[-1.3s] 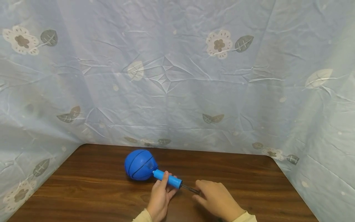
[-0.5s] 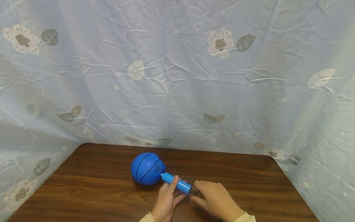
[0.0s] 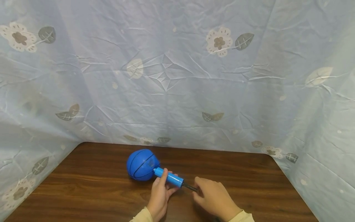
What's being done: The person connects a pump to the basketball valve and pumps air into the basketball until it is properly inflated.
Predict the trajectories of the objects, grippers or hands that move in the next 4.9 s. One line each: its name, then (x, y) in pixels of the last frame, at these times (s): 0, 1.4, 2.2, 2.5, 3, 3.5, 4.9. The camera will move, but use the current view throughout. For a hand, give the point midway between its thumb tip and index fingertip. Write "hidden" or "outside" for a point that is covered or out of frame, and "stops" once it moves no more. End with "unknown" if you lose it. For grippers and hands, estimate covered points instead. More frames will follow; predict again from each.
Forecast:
small blue basketball: (143, 165) (145, 168) (140, 165) (134, 163) (134, 162) (144, 166) (137, 161)
left hand: (168, 169) (177, 175) (167, 169) (159, 166) (159, 167) (173, 174) (160, 166)

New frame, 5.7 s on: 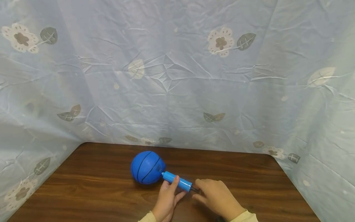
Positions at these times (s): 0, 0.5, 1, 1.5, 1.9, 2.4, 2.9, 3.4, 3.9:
small blue basketball: (148, 168) (145, 165) (139, 162) (144, 167) (147, 168) (145, 166) (138, 161) (142, 164) (147, 168)
blue hand air pump: (181, 183) (177, 180) (171, 176) (179, 182) (180, 184) (175, 181) (170, 176) (176, 180) (181, 183)
left hand: (176, 175) (168, 170) (161, 167) (174, 173) (176, 175) (168, 171) (161, 167) (171, 173) (179, 175)
right hand: (194, 193) (196, 190) (202, 189) (196, 193) (193, 193) (195, 192) (201, 191) (196, 192) (193, 192)

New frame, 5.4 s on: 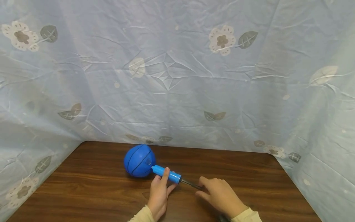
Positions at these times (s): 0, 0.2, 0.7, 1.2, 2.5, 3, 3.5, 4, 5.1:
small blue basketball: (140, 161) (144, 163) (148, 166) (143, 162) (147, 165) (145, 164) (137, 159) (140, 165) (141, 159)
blue hand air pump: (173, 176) (177, 178) (180, 181) (174, 177) (180, 183) (177, 179) (168, 174) (176, 180) (172, 176)
left hand: (168, 168) (173, 171) (177, 173) (167, 168) (177, 174) (172, 171) (159, 163) (171, 171) (165, 166)

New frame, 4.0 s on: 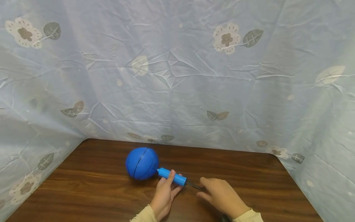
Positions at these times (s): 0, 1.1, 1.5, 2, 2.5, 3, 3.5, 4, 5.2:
small blue basketball: (142, 163) (143, 158) (139, 157) (143, 161) (149, 164) (145, 160) (140, 156) (146, 163) (140, 157)
blue hand air pump: (177, 179) (174, 175) (170, 174) (177, 178) (182, 182) (176, 177) (170, 174) (181, 180) (171, 175)
left hand: (173, 170) (167, 165) (162, 164) (172, 169) (179, 173) (169, 166) (163, 163) (178, 172) (164, 164)

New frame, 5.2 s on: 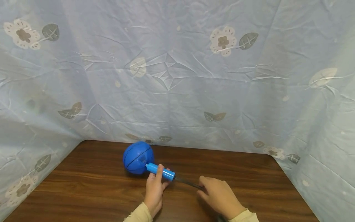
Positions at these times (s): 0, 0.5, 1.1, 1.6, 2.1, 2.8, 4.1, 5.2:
small blue basketball: (138, 158) (144, 165) (145, 164) (137, 158) (140, 161) (145, 163) (146, 166) (136, 159)
blue hand air pump: (169, 175) (179, 181) (177, 180) (167, 174) (174, 178) (175, 179) (181, 183) (167, 173)
left hand: (161, 165) (176, 173) (172, 171) (158, 163) (170, 170) (171, 170) (179, 175) (159, 163)

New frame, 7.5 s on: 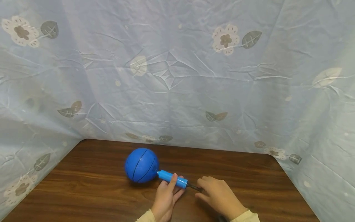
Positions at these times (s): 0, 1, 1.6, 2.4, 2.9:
small blue basketball: (141, 165) (137, 160) (140, 165) (139, 164) (133, 161)
blue hand air pump: (178, 181) (169, 173) (177, 179) (174, 175) (170, 175)
left hand: (174, 174) (161, 164) (173, 172) (168, 168) (163, 167)

